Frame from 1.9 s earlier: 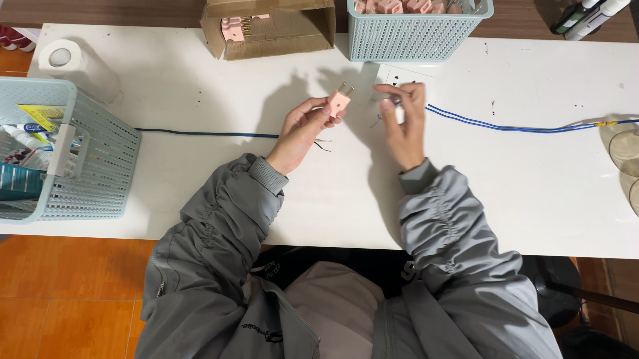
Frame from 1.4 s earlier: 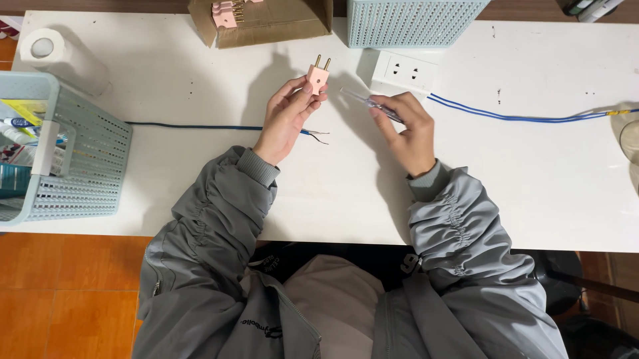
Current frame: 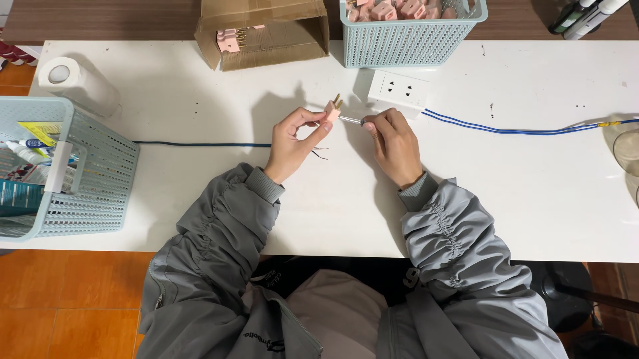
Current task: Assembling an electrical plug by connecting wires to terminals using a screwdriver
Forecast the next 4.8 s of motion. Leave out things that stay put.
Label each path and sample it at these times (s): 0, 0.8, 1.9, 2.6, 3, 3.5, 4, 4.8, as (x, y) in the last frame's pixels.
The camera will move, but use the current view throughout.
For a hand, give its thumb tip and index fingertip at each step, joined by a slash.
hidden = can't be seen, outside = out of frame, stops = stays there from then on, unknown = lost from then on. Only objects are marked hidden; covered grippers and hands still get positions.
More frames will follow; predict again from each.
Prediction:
pink two-pin plug: (332, 112) (330, 112) (331, 113) (330, 113) (331, 113) (325, 112) (320, 112) (263, 44)
clear-handled tester screwdriver: (361, 122) (360, 124) (360, 122) (362, 124) (362, 124) (349, 131) (355, 130) hidden
left hand: (331, 126)/(326, 116) (330, 126)/(324, 116) (330, 127)/(325, 118) (330, 127)/(325, 117) (330, 127)/(325, 117) (321, 122)/(319, 117) (315, 121)/(314, 113) (260, 92)/(254, 73)
right hand: (367, 123)/(367, 124) (360, 128)/(366, 123) (365, 124)/(366, 126) (364, 129)/(370, 123) (357, 129)/(365, 120) (352, 138)/(354, 141) (357, 133)/(361, 126) (263, 46)/(266, 41)

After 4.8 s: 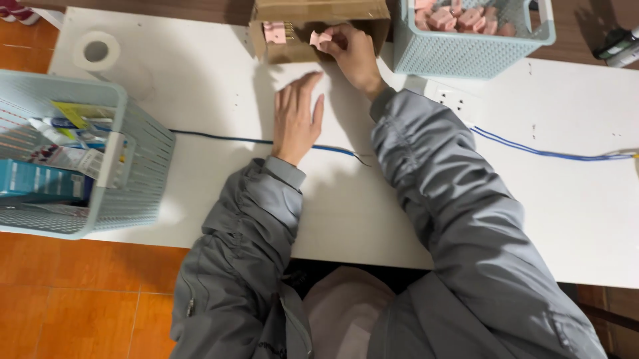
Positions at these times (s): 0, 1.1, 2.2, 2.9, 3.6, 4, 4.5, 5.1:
pink two-pin plug: (319, 40) (306, 23) stops
dark blue cable with stripped ends: (262, 142) (262, 142) (262, 142) (262, 142) (267, 136) (267, 137) (273, 137) (275, 141)
left hand: (321, 94)/(319, 73) (325, 99)/(331, 82) (327, 112)/(337, 97) (340, 124)/(352, 117) (349, 148)/(345, 142) (353, 140)/(351, 143) (369, 144)/(365, 147) (375, 152)/(370, 159)
right hand: (319, 42)/(322, 36) (380, 287)/(372, 283) (353, 276)/(358, 277) (387, 282)/(388, 282) (385, 277)/(383, 278) (410, 299)/(404, 301) (392, 150)/(395, 135) (393, 153)/(392, 149)

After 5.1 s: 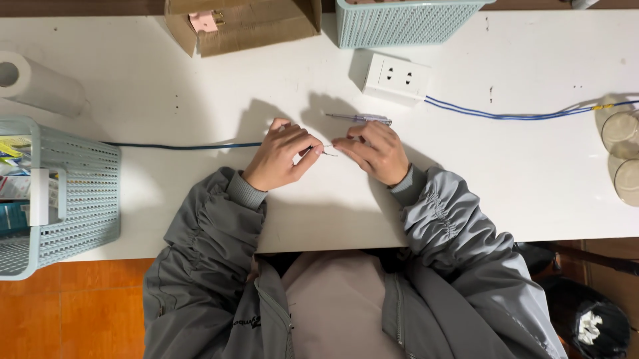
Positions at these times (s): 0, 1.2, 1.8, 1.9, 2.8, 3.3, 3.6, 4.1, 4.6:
clear-handled tester screwdriver: (361, 118) (361, 118) (361, 118) (361, 118) (357, 119) (371, 111) (408, 95) (391, 116) (381, 123)
dark blue cable with stripped ends: (218, 147) (218, 147) (208, 134) (207, 136) (213, 133) stops
pink two-pin plug: hidden hidden hidden hidden (310, 111) (312, 105) (318, 115) (338, 135) (344, 142)
left hand: (320, 147)/(317, 153) (317, 146)/(314, 149) (281, 117)/(291, 108) (280, 116)/(289, 106) (299, 109)/(310, 88) (317, 116)/(304, 83) (328, 123)/(319, 96) (341, 142)/(345, 125) (347, 149)/(352, 130)
right hand: (338, 146)/(337, 141) (332, 147)/(337, 134) outside outside (359, 124)/(363, 104) (368, 119)/(371, 106) (395, 99)/(402, 89) (399, 120)/(413, 92) (385, 128)/(399, 103)

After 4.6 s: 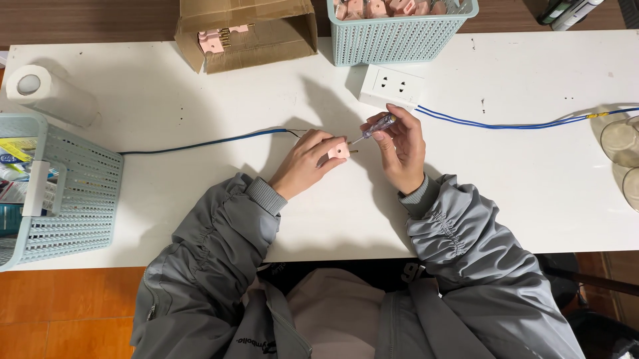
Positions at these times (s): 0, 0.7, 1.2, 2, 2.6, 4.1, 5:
clear-handled tester screwdriver: (373, 129) (367, 134) (363, 138) (363, 137) (354, 146) (341, 143) (341, 148)
left hand: (342, 158)/(346, 138) (345, 160)/(342, 145) (345, 161)/(341, 147) (343, 159)/(338, 144) (340, 160)/(336, 149) (337, 167)/(325, 156) (341, 166)/(335, 152)
right hand: (376, 132)/(388, 106) (370, 138)/(376, 114) (366, 141)/(371, 120) (371, 139)/(372, 122) (363, 144)/(355, 138) (342, 149)/(335, 136) (340, 151)/(334, 136)

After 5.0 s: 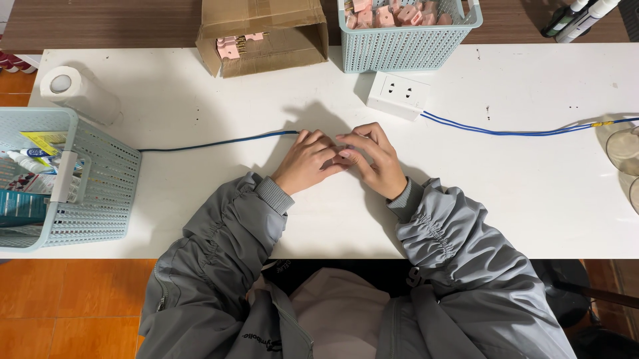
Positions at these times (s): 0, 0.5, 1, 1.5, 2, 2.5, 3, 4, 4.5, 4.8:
clear-handled tester screwdriver: (347, 149) (354, 143) (348, 150) (352, 144) (350, 147) (349, 148) (349, 148) (349, 148) (389, 127) (385, 151)
left hand: (347, 168)/(341, 154) (345, 172)/(340, 157) (348, 171)/(341, 158) (347, 172)/(340, 159) (348, 171)/(341, 158) (348, 171)/(341, 158) (347, 171)/(340, 160) (349, 171)/(340, 160) (346, 159)/(347, 150) (337, 140)/(342, 126)
right hand: (346, 150)/(341, 136) (353, 148)/(346, 130) (344, 153)/(340, 135) (352, 149)/(344, 129) (344, 153)/(342, 132) (345, 153)/(340, 135) (347, 151)/(341, 135) (344, 153)/(341, 136) (378, 129)/(383, 105) (367, 145)/(366, 143)

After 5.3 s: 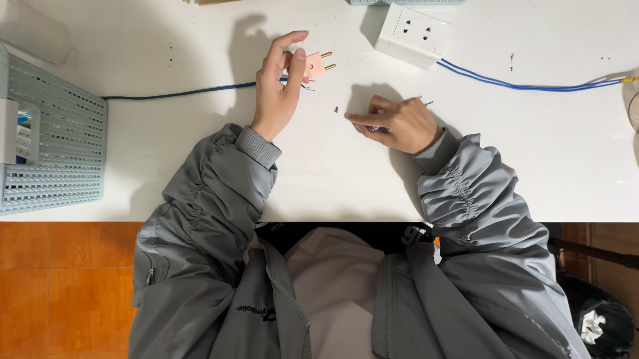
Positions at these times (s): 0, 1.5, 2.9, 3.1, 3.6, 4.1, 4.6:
clear-handled tester screwdriver: (385, 127) (386, 98) (398, 96) (398, 95) (402, 69) (391, 84) (458, 51)
pink two-pin plug: (313, 66) (331, 86) (345, 119) stops
pink plug cover: hidden hidden (373, 90) (372, 91) (371, 93) (379, 85) (391, 86)
left hand: (300, 54)/(305, 38) (324, 74)/(330, 54) (350, 128)/(348, 114) (352, 128)/(348, 114) (341, 102)/(338, 85) (356, 97)/(357, 83) (308, 79)/(305, 61)
right hand: (358, 123)/(348, 119) (360, 100)/(360, 76) (376, 102)/(380, 83) (378, 103)/(380, 80) (398, 75)/(399, 40) (379, 91)/(383, 78) (438, 51)/(440, 32)

